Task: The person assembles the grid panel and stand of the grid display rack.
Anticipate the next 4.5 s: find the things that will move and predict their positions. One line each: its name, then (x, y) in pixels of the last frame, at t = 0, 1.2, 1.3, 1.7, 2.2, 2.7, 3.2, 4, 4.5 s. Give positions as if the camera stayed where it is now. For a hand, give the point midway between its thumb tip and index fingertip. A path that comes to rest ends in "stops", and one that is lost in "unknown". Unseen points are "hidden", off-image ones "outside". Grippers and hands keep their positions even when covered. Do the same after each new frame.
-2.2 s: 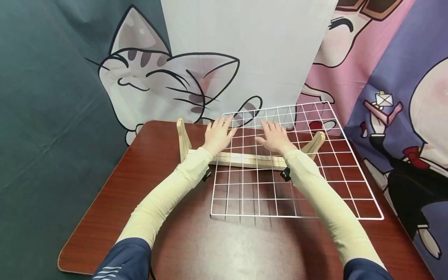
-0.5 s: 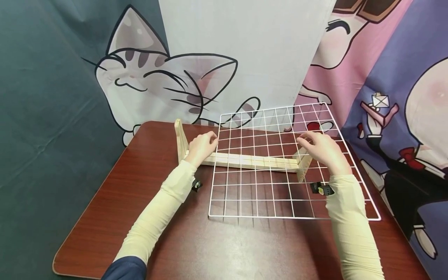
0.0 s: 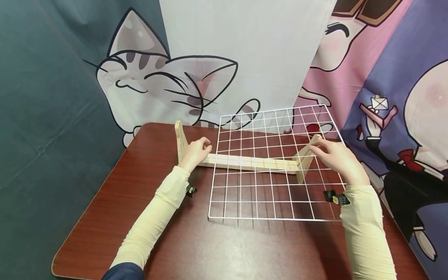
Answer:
left hand: (210, 145) (206, 164) (207, 166) (209, 170) (210, 176) (213, 182) (214, 188) (216, 191) (216, 192)
right hand: (312, 147) (356, 166) (359, 168) (368, 177) (366, 189) (365, 195) (361, 199) (362, 195) (362, 199)

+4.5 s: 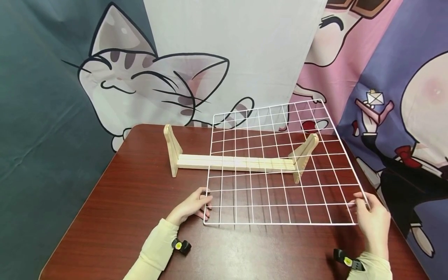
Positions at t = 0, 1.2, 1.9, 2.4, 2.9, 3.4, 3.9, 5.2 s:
white wire grid panel: (270, 152) (270, 152) (274, 146) (277, 142) (275, 136) (270, 132) (270, 128) (264, 109)
left hand: (211, 196) (207, 198) (208, 191) (206, 187) (201, 181) (196, 175) (192, 171) (182, 157)
right hand: (360, 198) (361, 203) (365, 200) (363, 197) (359, 192) (353, 190) (348, 190) (346, 174)

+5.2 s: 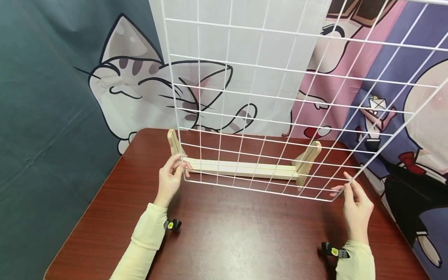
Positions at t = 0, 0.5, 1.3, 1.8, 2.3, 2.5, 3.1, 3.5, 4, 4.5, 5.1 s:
white wire grid panel: (266, 114) (263, 104) (260, 98) (254, 96) (254, 91) (256, 89) (256, 82) (252, 77) (255, 70) (253, 64) (246, 57)
left hand: (185, 160) (181, 153) (177, 146) (172, 142) (172, 139) (173, 138) (173, 131) (169, 123) (171, 120) (170, 115) (163, 105)
right hand: (348, 178) (347, 171) (344, 163) (335, 162) (335, 158) (337, 158) (339, 147) (337, 140) (337, 129) (334, 121) (331, 110)

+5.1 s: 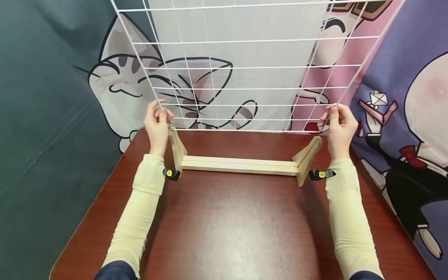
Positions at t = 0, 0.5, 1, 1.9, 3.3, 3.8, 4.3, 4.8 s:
white wire grid panel: (246, 53) (242, 56) (245, 62) (244, 70) (245, 76) stops
left hand: (163, 103) (163, 106) (165, 110) (169, 115) stops
right hand: (331, 106) (328, 107) (324, 113) (323, 122) (318, 126) (318, 125) (318, 125) (322, 123)

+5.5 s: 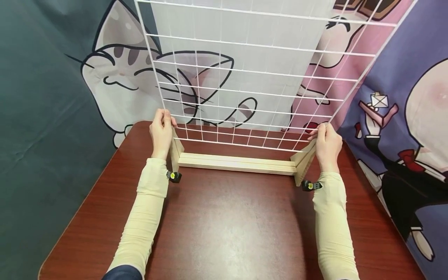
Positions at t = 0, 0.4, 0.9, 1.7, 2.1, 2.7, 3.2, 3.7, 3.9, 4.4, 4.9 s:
white wire grid panel: (249, 77) (250, 78) (247, 84) (248, 85) (249, 86) (248, 86) (248, 91) (248, 92) (249, 94) stops

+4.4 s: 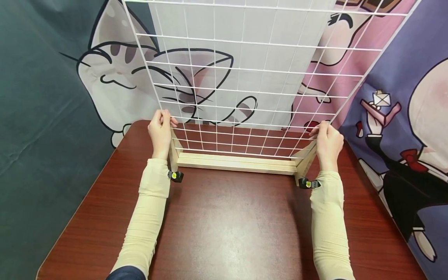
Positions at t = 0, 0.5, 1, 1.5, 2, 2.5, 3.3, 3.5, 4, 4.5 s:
white wire grid panel: (247, 95) (247, 96) (248, 99) (249, 102) (249, 103) (247, 107) (245, 110) stops

